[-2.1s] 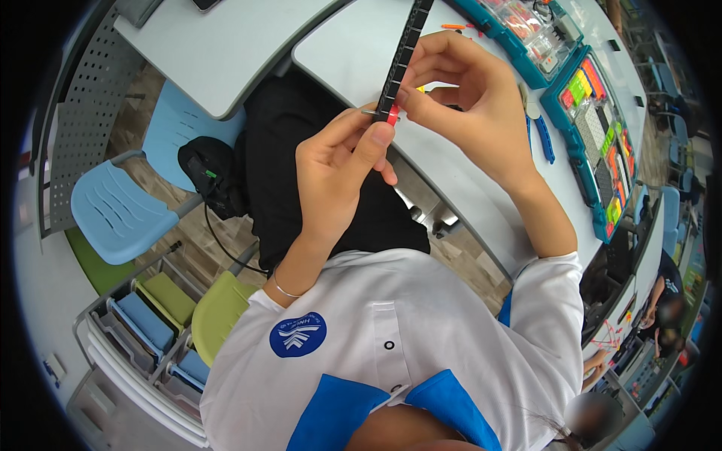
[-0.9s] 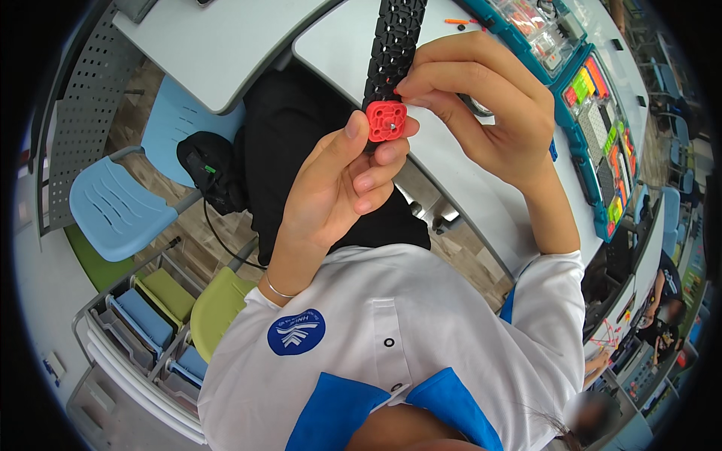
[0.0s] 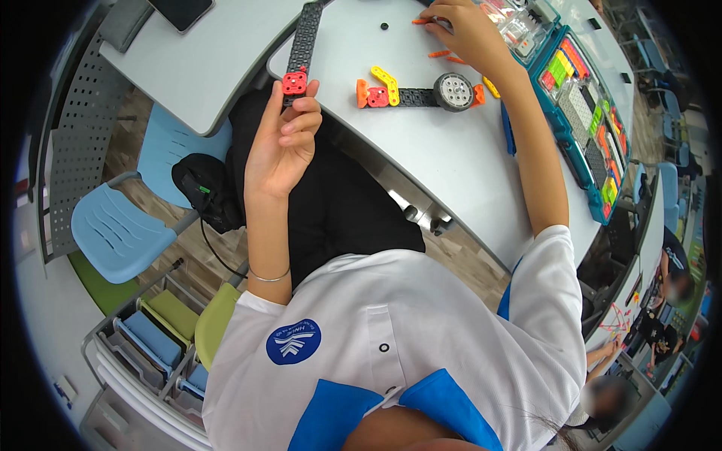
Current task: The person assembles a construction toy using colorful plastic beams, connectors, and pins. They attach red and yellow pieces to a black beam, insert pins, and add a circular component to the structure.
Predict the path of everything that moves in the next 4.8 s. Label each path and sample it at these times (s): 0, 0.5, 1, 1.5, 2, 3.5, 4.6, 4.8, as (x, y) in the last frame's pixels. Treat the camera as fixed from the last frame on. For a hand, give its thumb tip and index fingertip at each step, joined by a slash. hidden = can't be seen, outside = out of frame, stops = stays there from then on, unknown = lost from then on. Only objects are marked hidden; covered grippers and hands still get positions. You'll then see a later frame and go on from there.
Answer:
long black perforated beam: (302, 47) (316, 54) (319, 46) stops
red square connector block: (294, 83) (311, 84) (312, 76) stops
black beam assembly with wheel and colorful connectors: (417, 97) (417, 97) (417, 97) (372, 94) (411, 94) (401, 94) (403, 102) (404, 100)
orange pin: (423, 20) (400, 71) (393, 87) hidden hidden hidden hidden hidden
orange pin: (439, 53) (439, 53) (439, 53) (439, 53) (439, 53) (387, 95) (387, 107) (385, 106)
small red pin: (303, 69) (317, 71) stops
left hand: (269, 86)/(314, 82) (296, 81)/(333, 109) (329, 107)/(312, 112) (373, 116)/(360, 82) (375, 111)/(363, 84) (376, 115)/(364, 84) (365, 123)/(365, 89) (363, 122)/(366, 85)
right hand: (433, 25)/(430, 19) (412, 70)/(405, 62) (395, 91)/(392, 85) (397, 98)/(387, 88) (456, 43)/(458, 36) (381, 106)/(382, 95) (380, 120)/(386, 105) (379, 119)/(386, 102)

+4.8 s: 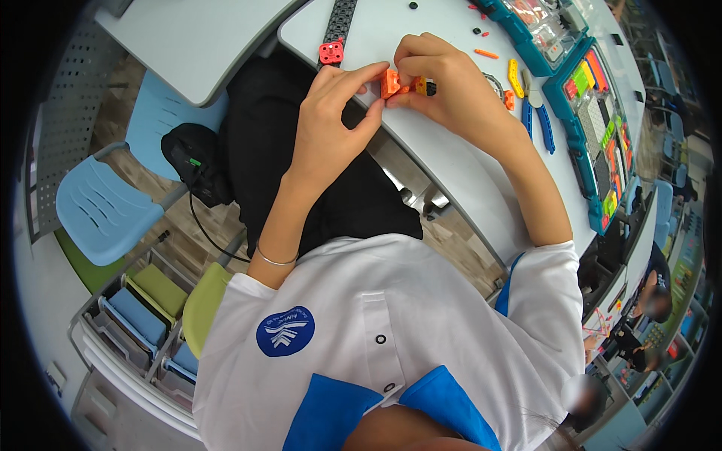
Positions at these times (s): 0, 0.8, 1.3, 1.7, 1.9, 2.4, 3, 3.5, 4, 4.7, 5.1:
long black perforated beam: (340, 19) (340, 19) (340, 19) (340, 19) (340, 19) (340, 19) (340, 19) (340, 19) (362, 30) (449, 62) (449, 67)
red square connector block: (331, 52) (331, 52) (331, 52) (331, 52) (331, 52) (331, 52) (331, 52) (331, 52) (329, 54) (391, 76) (402, 62)
black beam assembly with wheel and colorful connectors: (430, 87) (442, 94) (442, 93) (442, 93) (442, 93) (442, 94) (440, 95) (427, 78) (433, 96) (443, 100) (443, 100)
orange pin: (486, 53) (482, 52) (423, 50) (421, 53) (413, 52) hidden hidden (405, 32) (401, 56) stops
small red pin: (340, 41) (340, 41) (340, 41) (340, 41) (340, 41) (340, 41) (340, 41) (340, 41) (346, 47) (418, 74) (431, 59)
left hand: (379, 103)/(389, 65) (381, 105)/(388, 66) (405, 109)/(393, 55) (426, 105)/(406, 33) (428, 105)/(406, 30) (429, 104)/(414, 28) (429, 107)/(408, 30) (353, 62)/(330, 23) (330, 63)/(322, 35) (385, 93)/(375, 45) (386, 82)/(376, 49)
right hand: (397, 102)/(407, 85) (485, 50)/(487, 39) (429, 50)/(418, 34) (420, 57)/(418, 50) (421, 57)/(413, 50) (421, 60)/(412, 54) (416, 63)/(407, 54) (434, 76)/(437, 48) (441, 107)/(437, 81) (476, 77)/(465, 45) (485, 77)/(473, 59)

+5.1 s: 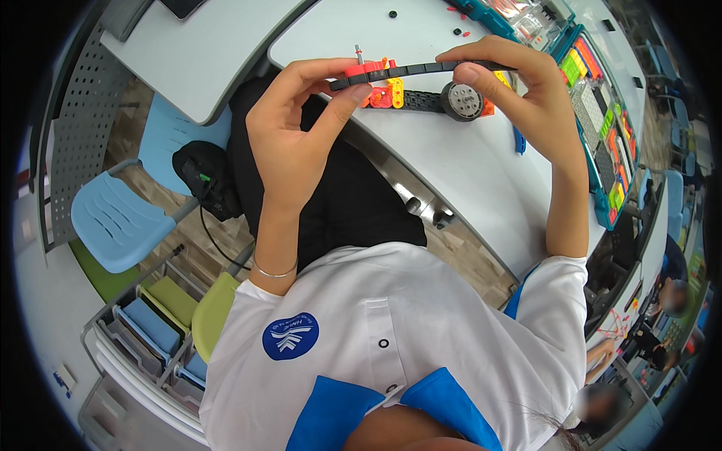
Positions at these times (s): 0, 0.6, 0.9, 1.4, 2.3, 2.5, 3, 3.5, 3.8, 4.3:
long black perforated beam: (420, 69) (423, 76) (418, 79) (417, 81) (414, 83) (419, 83) (406, 100) (390, 112) (449, 38) (446, 53)
red square connector block: (363, 70) (389, 58) hidden hidden hidden hidden (387, 92) (379, 93) (354, 71) (361, 81)
small red pin: (391, 63) (413, 70) (409, 72) (408, 75) (405, 76) (411, 76) hidden hidden hidden hidden
left hand: (363, 90)/(351, 61) (380, 76)/(377, 74) (377, 80)/(374, 65) (370, 84)/(372, 65) (371, 85)/(370, 70) (370, 86)/(372, 66) (362, 88)/(378, 78) (361, 87)/(361, 65) (336, 68)/(344, 46) (344, 65)/(361, 62)
right hand: (460, 75)/(449, 58) (419, 80)/(404, 60) (414, 81)/(402, 65) (413, 84)/(401, 69) (410, 83)/(403, 72) (417, 86)/(408, 70) (431, 110)/(414, 83) (424, 122)/(408, 96) (457, 44)/(444, 25) (441, 54)/(432, 39)

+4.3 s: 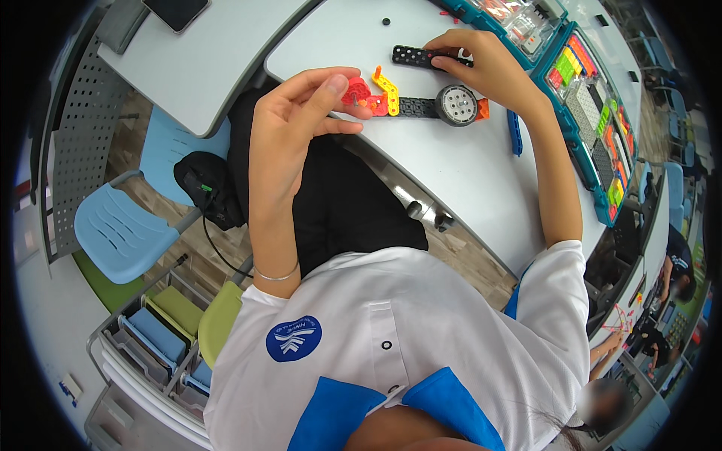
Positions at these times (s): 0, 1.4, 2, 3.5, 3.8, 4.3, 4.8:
long black perforated beam: (440, 59) (408, 49) stops
red square connector block: (355, 92) (391, 108) (395, 101) (363, 81) (366, 86) (374, 95) (336, 76)
left hand: (339, 77)/(356, 72) (390, 123)/(393, 92) (393, 119)/(397, 87) (363, 97)/(359, 68) (364, 101)/(362, 74) (364, 106)/(368, 80) (328, 90)/(331, 64)
right hand: (435, 60)/(426, 45) (407, 115)/(419, 102) (405, 105)/(418, 91) (376, 101)/(382, 84) (373, 108)/(387, 92) (393, 101)/(397, 81) (471, 28)/(471, 21)

